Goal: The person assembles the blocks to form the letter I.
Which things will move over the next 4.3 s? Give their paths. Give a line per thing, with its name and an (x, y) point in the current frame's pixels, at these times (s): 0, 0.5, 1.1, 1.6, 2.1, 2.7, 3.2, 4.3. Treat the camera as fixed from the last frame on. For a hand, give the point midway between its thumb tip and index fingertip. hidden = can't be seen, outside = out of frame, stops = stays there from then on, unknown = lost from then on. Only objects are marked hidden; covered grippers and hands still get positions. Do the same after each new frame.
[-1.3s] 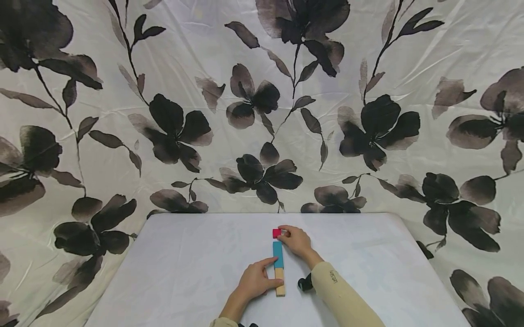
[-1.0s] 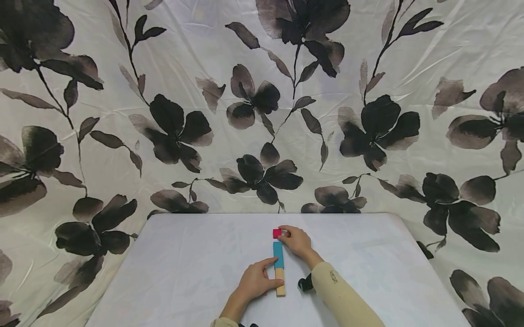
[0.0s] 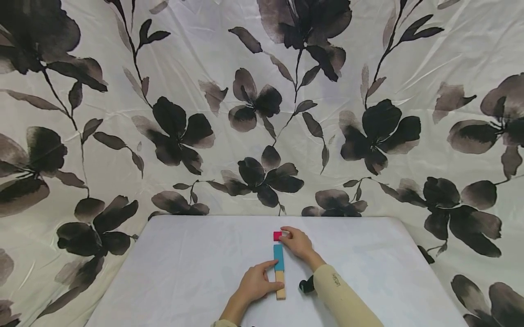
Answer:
left hand: (274, 271) (274, 271) (275, 270) (275, 270) (272, 266) (258, 262) (227, 267) (169, 237)
right hand: (273, 232) (279, 228) (285, 232) (289, 235) (290, 235) (297, 230) (305, 227) (336, 214)

